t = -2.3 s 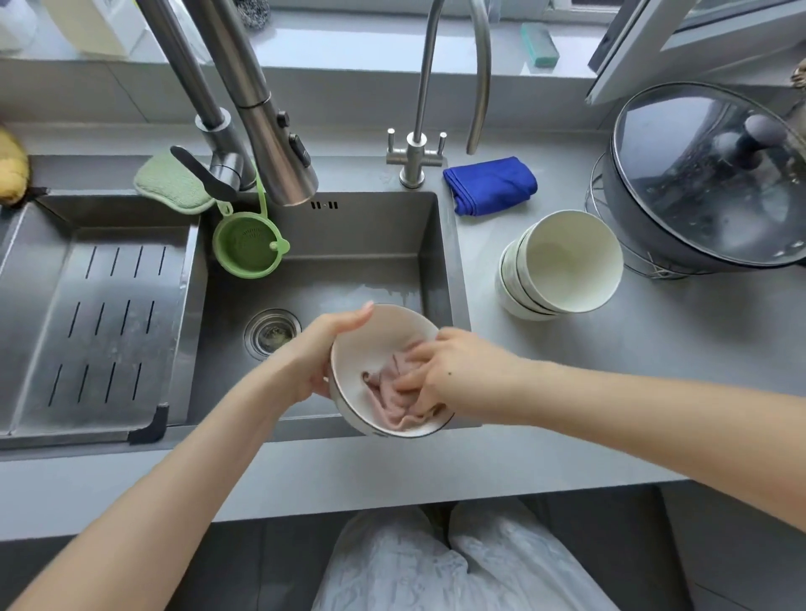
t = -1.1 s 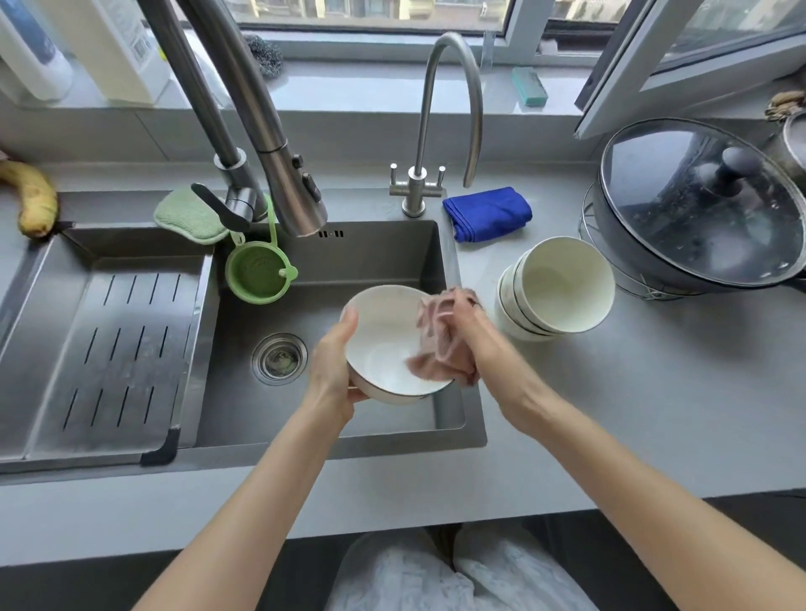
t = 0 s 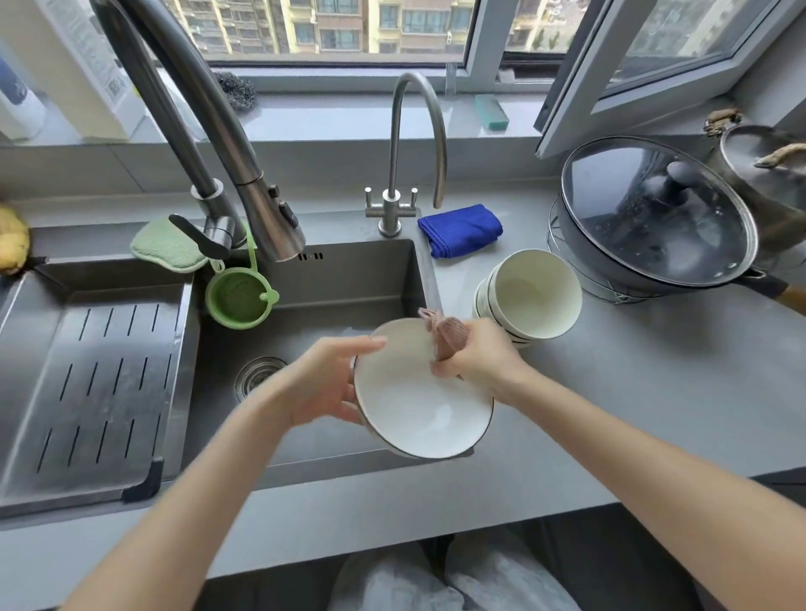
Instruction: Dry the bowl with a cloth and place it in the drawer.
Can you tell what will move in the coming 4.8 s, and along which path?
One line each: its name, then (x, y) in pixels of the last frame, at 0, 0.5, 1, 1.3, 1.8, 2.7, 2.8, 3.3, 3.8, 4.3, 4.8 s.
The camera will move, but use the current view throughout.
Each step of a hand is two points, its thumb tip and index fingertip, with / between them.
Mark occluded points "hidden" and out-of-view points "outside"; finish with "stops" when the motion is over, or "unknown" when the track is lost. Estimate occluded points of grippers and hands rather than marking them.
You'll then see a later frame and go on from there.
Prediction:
white bowl with dark rim: (422, 391) (392, 327) (384, 392) (390, 361) (468, 412) outside outside outside outside outside hidden
pink cloth: (447, 335) (414, 395) (410, 326) (428, 417) (592, 453) hidden hidden hidden hidden hidden hidden
left hand: (388, 354)/(403, 354) (361, 341)/(356, 306) (350, 367)/(363, 360) (357, 370)/(363, 354) (427, 428)/(444, 396) outside outside outside outside outside outside
right hand: (429, 374)/(429, 356) (399, 381)/(403, 362) (408, 365)/(415, 356) (416, 402)/(417, 377) (561, 443)/(563, 434) unknown

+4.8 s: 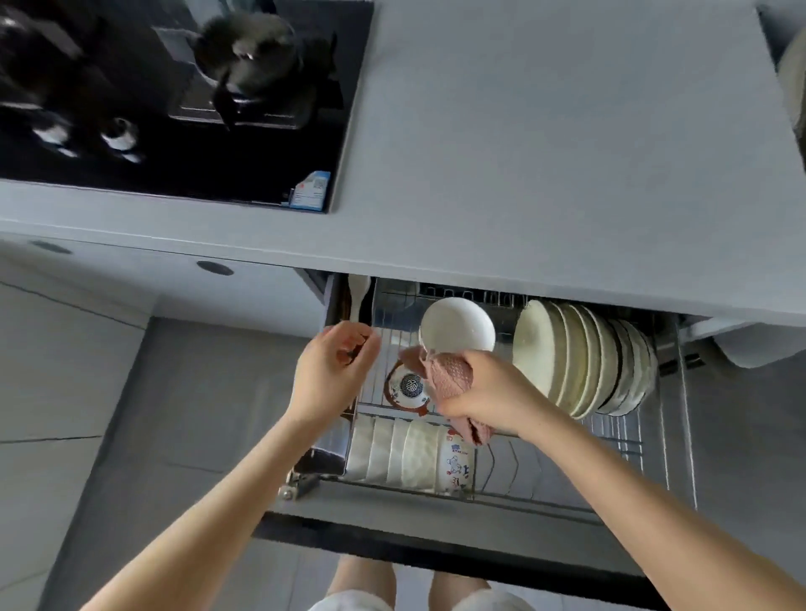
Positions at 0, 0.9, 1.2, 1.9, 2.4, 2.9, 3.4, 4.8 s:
pink cloth: (451, 384) outside outside hidden outside outside outside outside
left hand: (376, 335)/(375, 334) outside outside unknown
right hand: (433, 409)/(437, 373) outside unknown

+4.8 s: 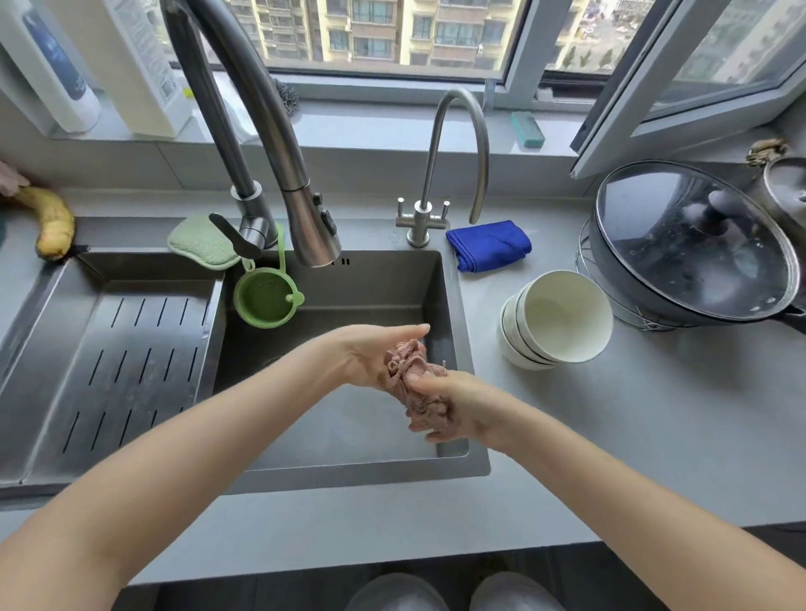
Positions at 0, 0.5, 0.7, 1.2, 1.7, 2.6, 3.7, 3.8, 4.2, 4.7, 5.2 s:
pink cloth: (417, 382) (578, 353) (647, 332) (697, 320) (642, 283) (409, 441) (420, 437) (408, 405) (412, 380) (398, 386) (392, 407)
cream bowl: (565, 316) (565, 316) (553, 317) (567, 315) (535, 318) (393, 412) (411, 413) (408, 399) (399, 415) (403, 427) (401, 405)
left hand: (429, 333)/(428, 361) (527, 286)/(506, 298) (536, 294)/(517, 285) (534, 291)/(548, 298) (538, 267)/(521, 286) (385, 342)/(393, 381) (402, 347)/(409, 382) (392, 345)/(399, 384) (378, 349)/(396, 379) (373, 345)/(392, 370) (396, 343)/(404, 376)
right hand: (402, 380)/(398, 388) (575, 346)/(576, 346) (653, 316)/(637, 317) (702, 301)/(690, 301) (622, 278)/(642, 276) (395, 430)/(389, 441) (404, 419)/(411, 423) (392, 397)/(383, 407) (429, 389)/(427, 388) (411, 383)/(401, 357) (408, 430)/(392, 424)

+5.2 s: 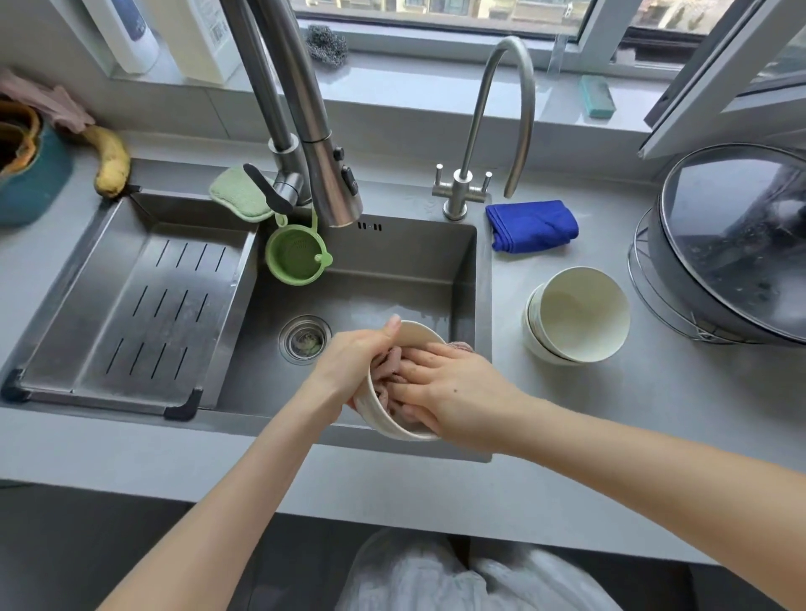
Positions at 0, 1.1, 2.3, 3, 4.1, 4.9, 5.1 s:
pink cloth: (393, 382) (428, 418) (493, 372) outside hidden hidden hidden
cream bowl: (403, 380) (431, 393) (457, 376) outside hidden hidden outside
left hand: (403, 318)/(411, 352) (435, 322)/(446, 363) (433, 357)/(452, 354) (692, 536)/(754, 495) unknown
right hand: (405, 406)/(392, 398) (428, 486)/(408, 401) (473, 360)/(473, 302) (792, 551)/outside unknown

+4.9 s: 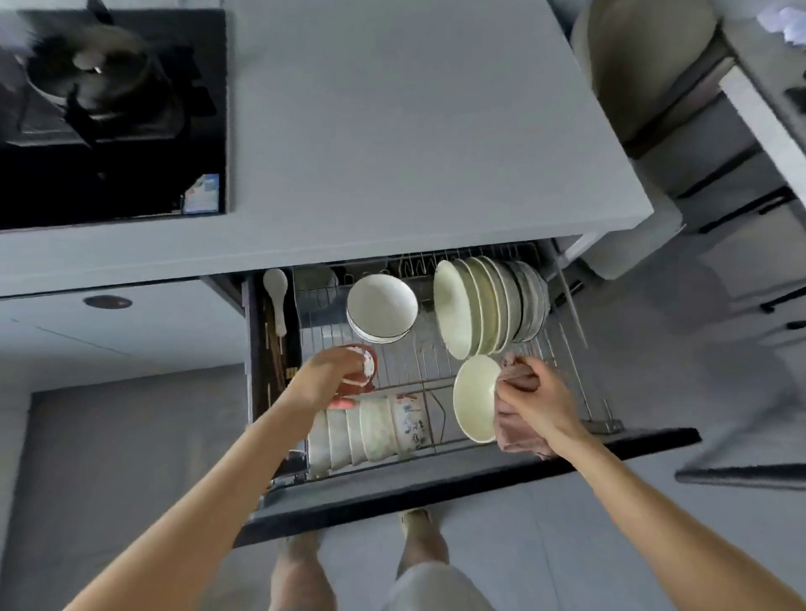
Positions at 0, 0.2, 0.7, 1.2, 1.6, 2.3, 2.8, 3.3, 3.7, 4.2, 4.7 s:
pink cloth: (518, 409) (488, 405) (439, 418) (378, 388) outside hidden hidden hidden hidden hidden hidden
cream bowl: (480, 398) (468, 404) (448, 411) (432, 426) hidden hidden hidden hidden hidden hidden hidden
left hand: (362, 360)/(368, 364) (345, 376)/(353, 373) (334, 377)/(344, 373) (317, 403)/(315, 386) outside unknown
right hand: (496, 389)/(500, 370) (467, 401)/(475, 381) (428, 406)/(441, 386) (358, 373)/(363, 346) outside unknown

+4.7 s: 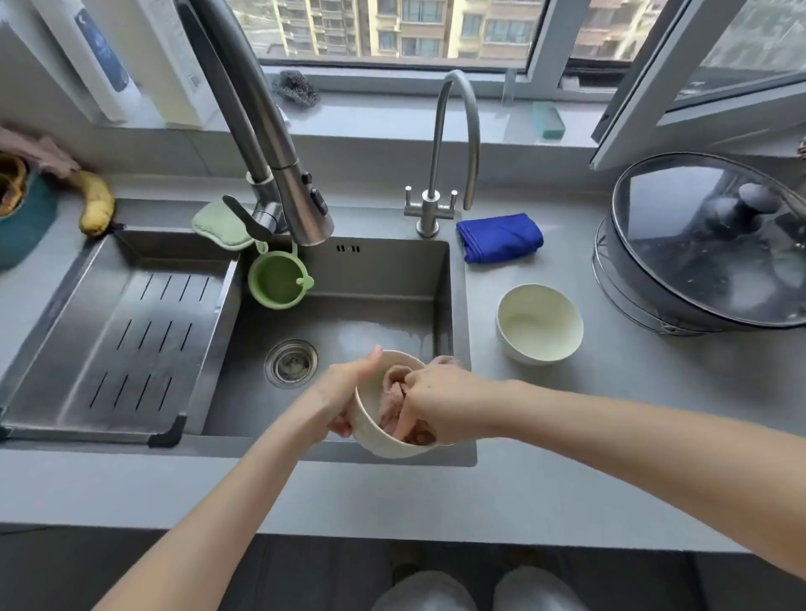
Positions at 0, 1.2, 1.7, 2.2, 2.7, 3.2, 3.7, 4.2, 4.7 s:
pink cloth: (403, 403) (436, 349) (426, 375) (400, 419) (444, 326) (459, 344) (455, 356) (457, 328) (500, 340)
cream bowl: (384, 406) (396, 400) (394, 385) (418, 333) (428, 338) (432, 343) (442, 318) (438, 324) (417, 326)
left hand: (384, 342)/(391, 392) (382, 347)/(384, 385) (380, 325)/(387, 370) (418, 304)/(399, 305) (403, 320)/(429, 305) (430, 332)/(439, 314) (433, 337)/(419, 284) (421, 320)/(430, 285) (389, 318)/(409, 320)
right hand: (414, 425)/(398, 437) (438, 382)/(428, 385) (403, 384)/(412, 306) (392, 370)/(407, 376) (437, 309)/(457, 303) (460, 340)/(473, 334) (420, 358)/(427, 352) (453, 311)/(478, 312) (484, 319)/(509, 295)

